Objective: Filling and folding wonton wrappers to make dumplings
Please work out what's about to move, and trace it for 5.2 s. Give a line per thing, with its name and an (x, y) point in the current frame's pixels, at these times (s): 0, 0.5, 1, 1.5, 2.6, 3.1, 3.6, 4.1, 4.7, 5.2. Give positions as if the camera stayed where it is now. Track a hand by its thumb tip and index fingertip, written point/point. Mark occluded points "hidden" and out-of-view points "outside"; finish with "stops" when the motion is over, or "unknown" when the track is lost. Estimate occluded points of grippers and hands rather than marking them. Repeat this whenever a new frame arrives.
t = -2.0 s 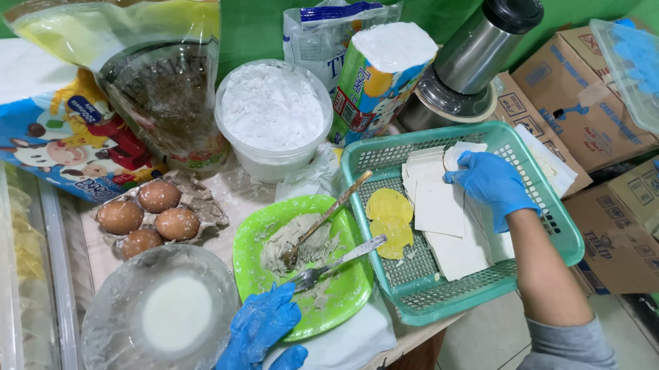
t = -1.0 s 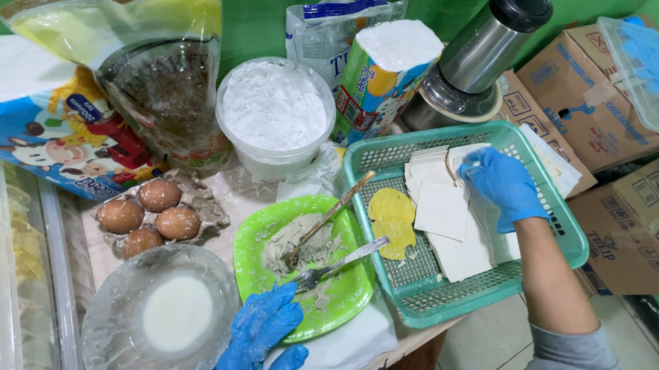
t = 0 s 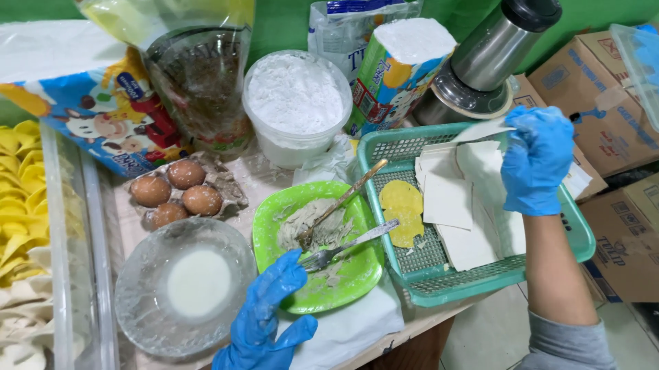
white square wonton wrapper: (484, 131) (299, 300) (178, 279) (136, 284) (169, 278) (174, 291) (148, 288) (140, 290) (136, 284) (138, 290)
left hand: (314, 319)/(297, 276) (278, 320)/(275, 234) (144, 291)/(154, 262) (86, 311)/(137, 265) (155, 292)/(175, 301) (142, 297)/(186, 259) (112, 304)/(158, 259) (79, 320)/(126, 268) (99, 309)/(155, 260) (96, 312)/(144, 263)
right hand: (522, 128)/(507, 124) (268, 264)/(280, 274) (228, 243)/(224, 255) (219, 282)/(176, 271) (165, 329)/(120, 303) (174, 286)/(134, 253) (172, 334)/(119, 310) (203, 269)/(198, 278) (178, 336)/(126, 307) (181, 307)/(141, 315)

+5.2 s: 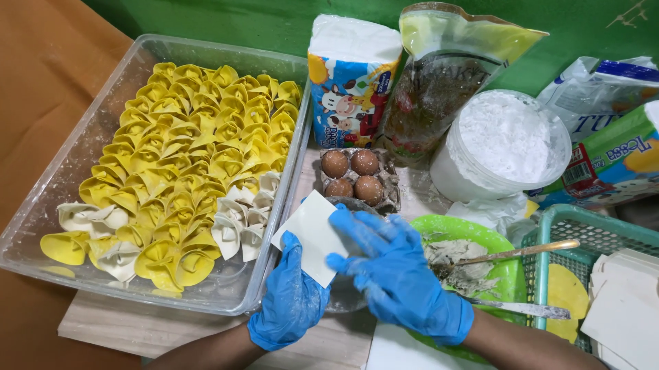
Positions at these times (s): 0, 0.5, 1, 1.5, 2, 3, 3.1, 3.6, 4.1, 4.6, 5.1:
white square wonton wrapper: (312, 236) (325, 243) (324, 244) (332, 251) (313, 237) (314, 236) (312, 234) (315, 235) (321, 242) (330, 246) (334, 260)
left hand: (287, 237)/(319, 218) (304, 240)/(334, 225) (316, 254)/(328, 238) (307, 243)/(352, 243) (279, 236)/(307, 218) (290, 235)/(327, 220) (288, 239)/(320, 217) (286, 240)/(311, 224) (334, 263)/(328, 221) (346, 282)/(351, 237) (353, 289)/(354, 238)
right hand: (359, 272)/(324, 260) (355, 259)/(340, 227) (337, 295)/(312, 256) (342, 265)/(328, 234) (367, 254)/(365, 270) (362, 256)/(340, 223) (356, 285)/(319, 249) (374, 248)/(358, 219) (376, 268)/(344, 223) (330, 287)/(310, 256) (344, 260)/(327, 218)

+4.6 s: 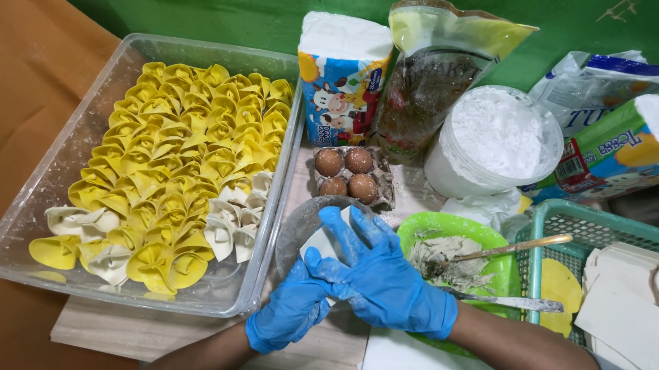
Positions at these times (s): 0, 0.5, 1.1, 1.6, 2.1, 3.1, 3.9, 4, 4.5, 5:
white square wonton wrapper: (324, 245) (328, 259) (315, 237) (315, 242) (328, 253) (332, 254) (323, 240) (325, 243) (326, 245) (320, 240)
left hand: (341, 280)/(346, 235) (348, 287)/(349, 236) (323, 263)/(309, 225) (337, 273)/(328, 224) (345, 281)/(329, 228) (340, 277)/(328, 227) (321, 268)/(316, 238) (303, 247)/(318, 226) (300, 240)/(335, 225) (294, 242)/(320, 229)
right hand: (325, 286)/(304, 255) (338, 258)/(321, 217) (368, 246)/(366, 254) (354, 287)/(310, 255) (324, 270)/(310, 234) (358, 246)/(339, 205) (412, 256)/(380, 241) (381, 246)/(353, 219) (355, 243)/(330, 221) (349, 305)/(318, 277)

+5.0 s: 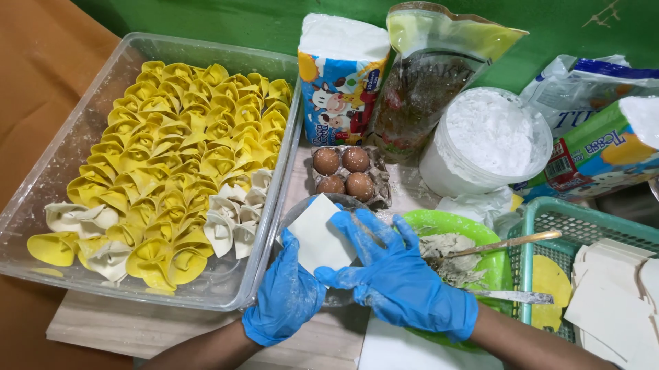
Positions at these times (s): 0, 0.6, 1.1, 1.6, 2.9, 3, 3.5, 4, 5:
white square wonton wrapper: (319, 236) (318, 235) (318, 236) (323, 238) (322, 238) (320, 237) (321, 236) (327, 239) (389, 282)
metal fork: (484, 294) (484, 294) (484, 294) (484, 294) (484, 294) (484, 294) (484, 294) (448, 292) (484, 276)
left hand: (294, 238)/(318, 226) (288, 233)/(326, 213) (285, 234)/(318, 216) (300, 235)/(333, 216) (296, 235)/(328, 217) (287, 233)/(321, 214) (304, 239)/(309, 206) (320, 245)/(319, 209) (388, 278)/(394, 246)
right hand: (349, 298)/(318, 272) (349, 261)/(328, 231) (369, 263)/(339, 230) (343, 276)/(317, 243) (357, 256)/(342, 219) (376, 249)/(357, 222) (410, 256)/(385, 259) (435, 258)/(437, 266) (504, 280)/(506, 307)

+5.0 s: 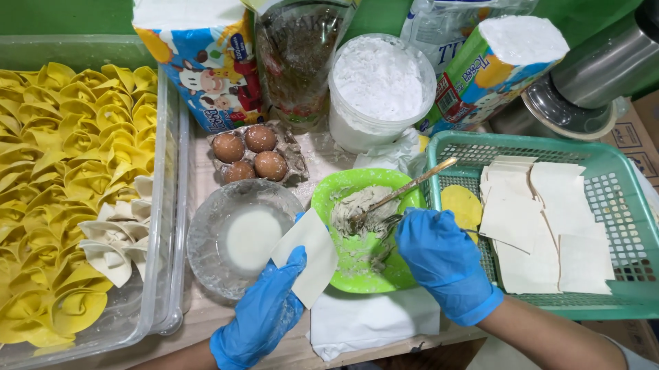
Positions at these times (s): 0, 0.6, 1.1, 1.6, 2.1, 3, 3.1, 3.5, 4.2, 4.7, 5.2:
white square wonton wrapper: (307, 257) (310, 259) (310, 260) (310, 262) (309, 263) (310, 261) (309, 261) (311, 260) (317, 236) (324, 243) (323, 244)
metal fork: (396, 223) (392, 228) (382, 223) (384, 229) (422, 221) (415, 230) (389, 234) (427, 231) (392, 225) (393, 225) (381, 220)
left hand: (302, 254)/(307, 220) (302, 255)/(309, 227) (301, 258)/(306, 230) (301, 258)/(309, 230) (302, 261)/(308, 228) (303, 259)/(306, 225) (303, 259)/(305, 226) (306, 258)/(309, 228) (341, 275)/(311, 228) (347, 281)/(323, 236) (312, 234)/(336, 220)
right hand: (416, 221)/(423, 245) (417, 227)/(419, 246) (421, 224)/(416, 239) (422, 224)/(418, 241) (446, 208)/(444, 235) (412, 216)/(420, 240) (420, 220)/(425, 240) (419, 232)/(413, 251) (353, 225)/(366, 231) (339, 243)/(366, 233) (341, 236)/(376, 216)

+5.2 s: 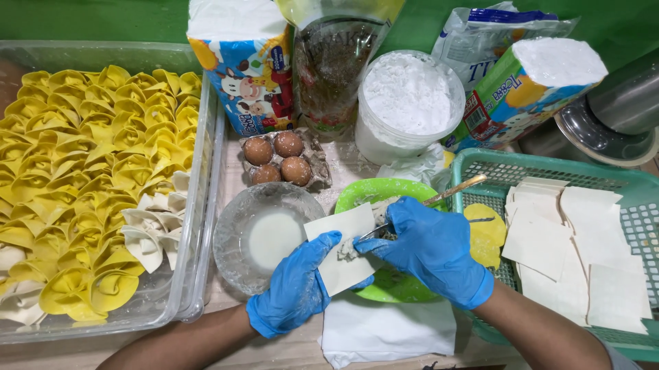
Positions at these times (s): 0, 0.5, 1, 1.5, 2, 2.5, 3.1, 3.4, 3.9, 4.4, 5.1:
white square wonton wrapper: (342, 248) (341, 247) (331, 245) (334, 250) (333, 248) (331, 248) (333, 243) (335, 242) (313, 232) (324, 238) (329, 238)
metal fork: (402, 228) (415, 228) (461, 226) (451, 258) (456, 261) (442, 261) (366, 227) (365, 224) (358, 222) (413, 227) (386, 231)
left hand: (333, 237)/(356, 226) (333, 244)/(346, 231) (319, 233)/(332, 225) (324, 238)/(335, 228) (323, 236)/(333, 227) (321, 235)/(334, 223) (325, 236)/(347, 218) (328, 240)/(349, 217) (340, 265)/(307, 228) (317, 243)/(317, 217) (315, 233)/(317, 213)
right hand: (360, 242)/(396, 226) (369, 227)/(400, 240) (450, 238)/(409, 213) (442, 254)/(431, 250) (444, 264)/(430, 259) (410, 268)/(411, 271) (380, 246)/(367, 218) (376, 233)/(383, 242) (343, 224)/(351, 224) (344, 230)/(358, 206) (416, 253)/(391, 234)

